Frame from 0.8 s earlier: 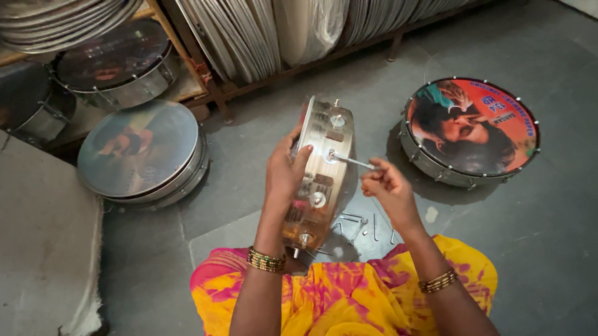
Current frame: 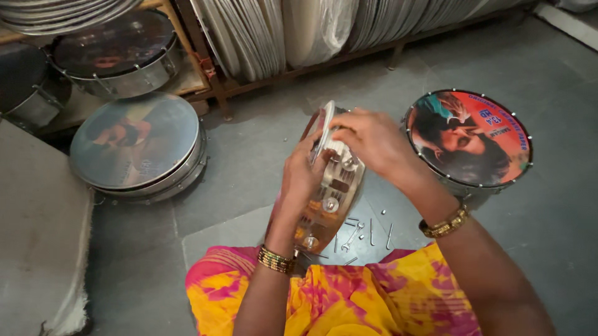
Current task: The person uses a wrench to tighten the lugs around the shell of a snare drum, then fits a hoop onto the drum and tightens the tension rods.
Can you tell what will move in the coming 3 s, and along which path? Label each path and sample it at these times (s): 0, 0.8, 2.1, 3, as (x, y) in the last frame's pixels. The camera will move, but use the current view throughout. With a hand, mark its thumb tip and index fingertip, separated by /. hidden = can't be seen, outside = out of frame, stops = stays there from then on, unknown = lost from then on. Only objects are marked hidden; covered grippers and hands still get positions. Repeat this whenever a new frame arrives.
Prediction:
snare drum with white head and metal shell: (325, 182) (319, 186) (292, 166) (300, 179)
left hand: (327, 152)/(319, 130) (313, 159)/(304, 139) (322, 203)/(332, 180) (237, 178)/(236, 181)
right hand: (334, 136)/(332, 125) (368, 197)/(365, 189) (353, 214)/(355, 204) (362, 172)/(364, 173)

